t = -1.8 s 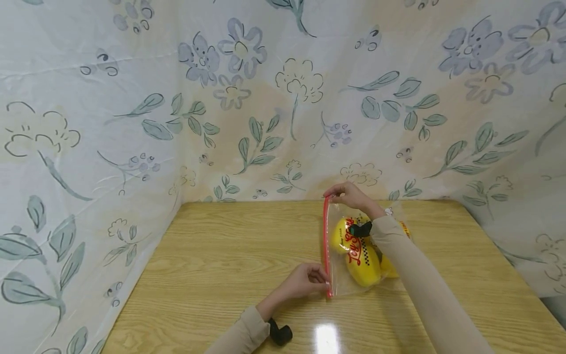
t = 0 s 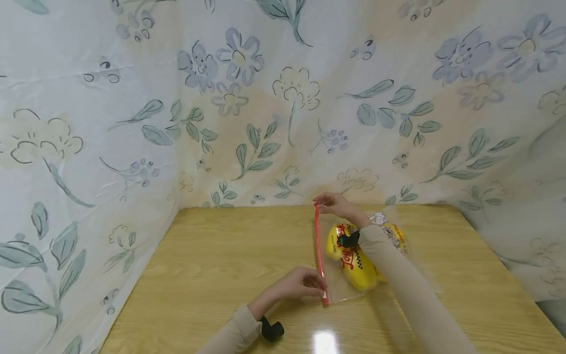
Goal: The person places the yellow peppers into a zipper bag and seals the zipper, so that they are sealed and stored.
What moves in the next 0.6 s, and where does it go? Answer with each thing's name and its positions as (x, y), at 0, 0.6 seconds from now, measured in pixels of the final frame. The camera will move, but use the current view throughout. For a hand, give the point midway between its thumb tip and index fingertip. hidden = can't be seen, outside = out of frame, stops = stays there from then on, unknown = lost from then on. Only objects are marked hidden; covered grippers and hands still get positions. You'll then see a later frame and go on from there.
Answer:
left hand: (327, 293) (308, 256)

